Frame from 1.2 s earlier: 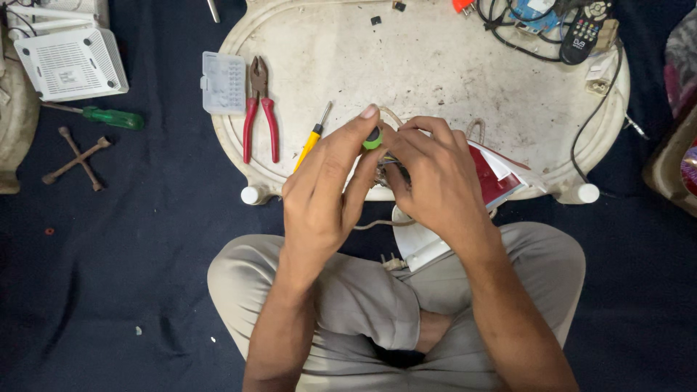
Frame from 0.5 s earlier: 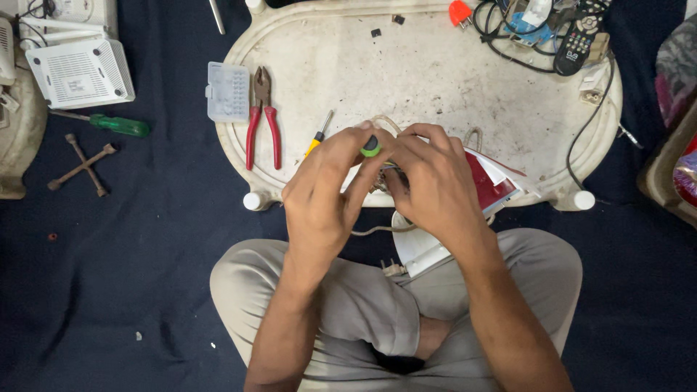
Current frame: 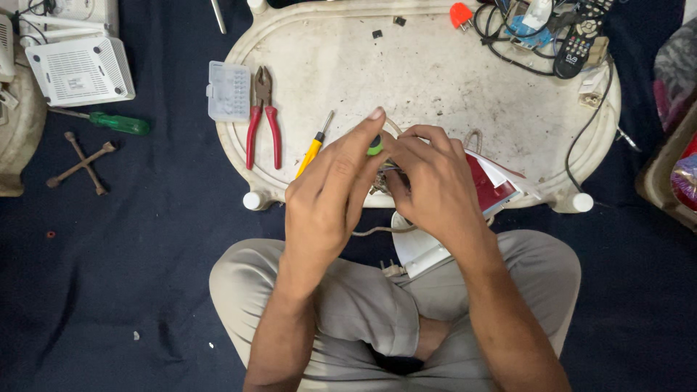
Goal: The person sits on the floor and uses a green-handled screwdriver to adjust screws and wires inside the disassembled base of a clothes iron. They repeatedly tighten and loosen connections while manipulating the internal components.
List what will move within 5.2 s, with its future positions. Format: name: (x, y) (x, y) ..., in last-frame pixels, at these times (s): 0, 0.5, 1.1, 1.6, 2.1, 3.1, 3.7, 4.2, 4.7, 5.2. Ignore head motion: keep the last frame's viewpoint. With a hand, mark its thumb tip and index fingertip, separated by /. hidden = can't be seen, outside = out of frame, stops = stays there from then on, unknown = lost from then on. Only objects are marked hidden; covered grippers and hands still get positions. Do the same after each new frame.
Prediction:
left hand: (380, 158)/(373, 115) (378, 158)/(371, 103) (378, 160)/(368, 114) (378, 158)/(361, 119) (387, 163)/(376, 122) (393, 158)/(375, 131) (391, 160)/(372, 130) (391, 157)/(378, 128) (387, 160)/(369, 128) (386, 157)/(363, 127)
right hand: (390, 180)/(384, 137) (391, 179)/(383, 136) (393, 177)/(383, 134) (392, 178)/(382, 134) (392, 179)/(385, 150) (391, 182)/(383, 154) (389, 181)/(380, 147) (389, 183)/(384, 159) (390, 184)/(382, 154) (388, 182)/(379, 135)

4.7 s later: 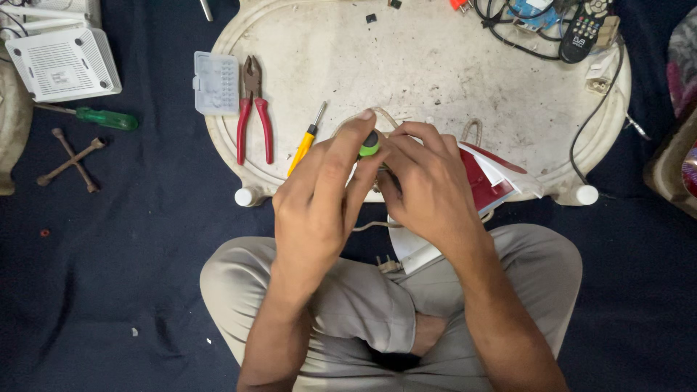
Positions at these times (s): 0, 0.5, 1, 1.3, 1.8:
right hand: (385, 178)/(376, 147) (382, 176)/(372, 127) stops

